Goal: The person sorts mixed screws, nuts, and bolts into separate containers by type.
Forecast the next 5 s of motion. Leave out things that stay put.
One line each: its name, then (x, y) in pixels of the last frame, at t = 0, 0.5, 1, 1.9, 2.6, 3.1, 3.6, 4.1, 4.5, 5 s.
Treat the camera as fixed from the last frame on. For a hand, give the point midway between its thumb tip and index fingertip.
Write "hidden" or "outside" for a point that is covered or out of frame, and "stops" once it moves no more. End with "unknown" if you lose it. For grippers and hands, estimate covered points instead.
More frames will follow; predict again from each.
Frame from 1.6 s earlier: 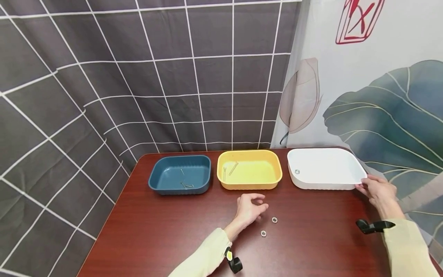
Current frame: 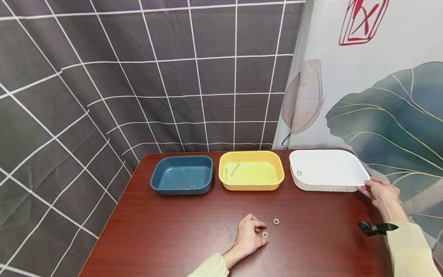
silver hex nut: (265, 235) (265, 234) (273, 208) hidden (297, 172) stops
left hand: (270, 236) (270, 237) (281, 209) (311, 175) (295, 174) (279, 199) (278, 212) (280, 219) (283, 224) (283, 224)

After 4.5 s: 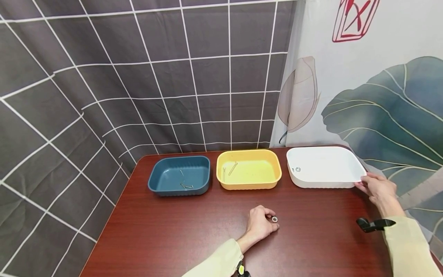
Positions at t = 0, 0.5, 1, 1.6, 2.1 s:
silver hex nut: (275, 219) (276, 220) (289, 192) (309, 173) hidden
left hand: (280, 222) (281, 221) (296, 195) (314, 175) (312, 167)

